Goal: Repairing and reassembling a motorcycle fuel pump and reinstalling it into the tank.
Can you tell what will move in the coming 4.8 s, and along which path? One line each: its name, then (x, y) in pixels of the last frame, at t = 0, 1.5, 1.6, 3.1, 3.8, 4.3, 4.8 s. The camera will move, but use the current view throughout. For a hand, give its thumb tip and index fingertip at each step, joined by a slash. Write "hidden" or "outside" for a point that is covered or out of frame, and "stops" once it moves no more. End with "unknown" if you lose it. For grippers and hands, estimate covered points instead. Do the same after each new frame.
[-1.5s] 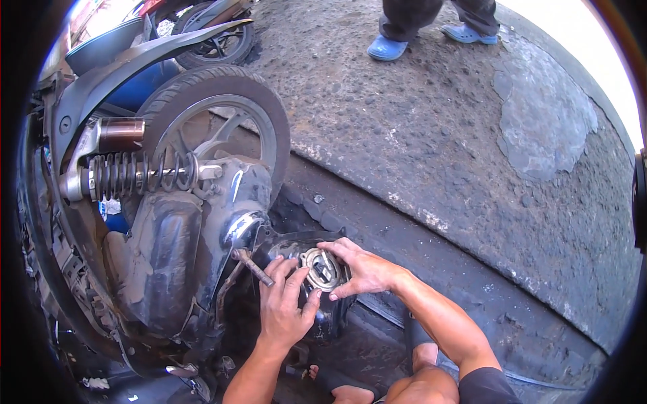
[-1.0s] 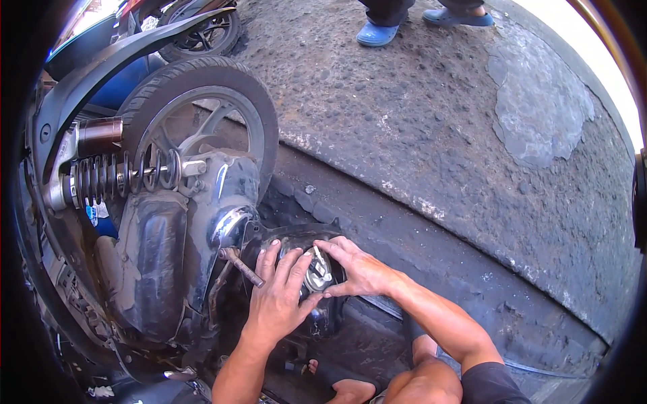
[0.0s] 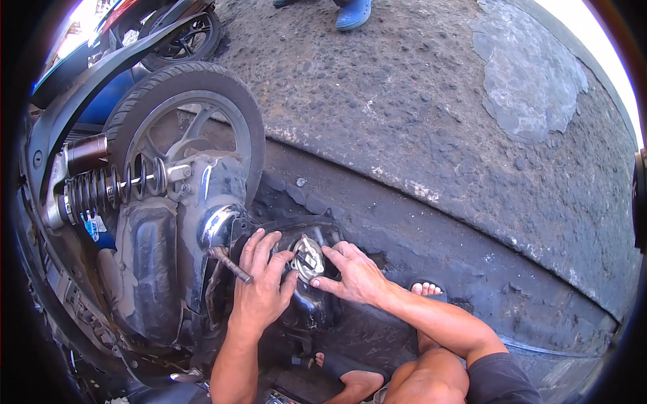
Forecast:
left hand: (291, 275)/(289, 254) (290, 275)/(287, 246) (290, 275)/(285, 246) (261, 381)/(254, 376) (239, 384)/(238, 382) (239, 387)/(237, 385) (290, 381)/(289, 378)
right hand: (315, 284)/(326, 246) (314, 283)/(333, 258) (314, 282)/(332, 255) (385, 272)/(383, 249) outside/(257, 391) outside/(247, 384) outside

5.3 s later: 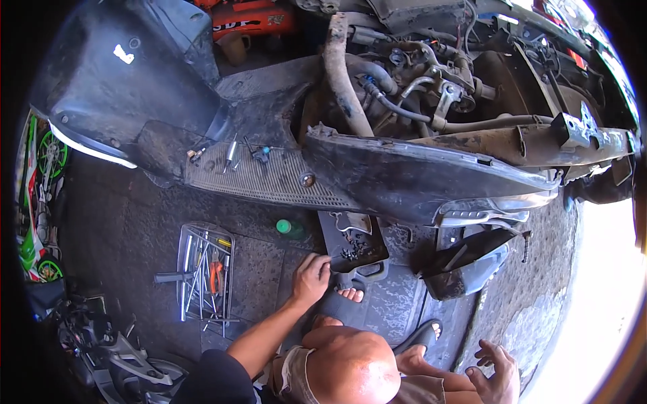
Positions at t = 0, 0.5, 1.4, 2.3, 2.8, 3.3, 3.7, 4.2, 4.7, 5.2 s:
left hand: (328, 263)/(330, 258) (359, 233)/(359, 223) (356, 238)/(354, 238) (349, 253)/(355, 253) (351, 253)/(350, 252) (364, 230)/(362, 237) (350, 252)/(353, 248) (357, 227)/(354, 226) (352, 251)/(349, 246) (358, 219)/(357, 231)
right hand: (471, 373)/(483, 342) (471, 380)/(487, 346) (472, 387)/(491, 354) (470, 390)/(488, 353) stops

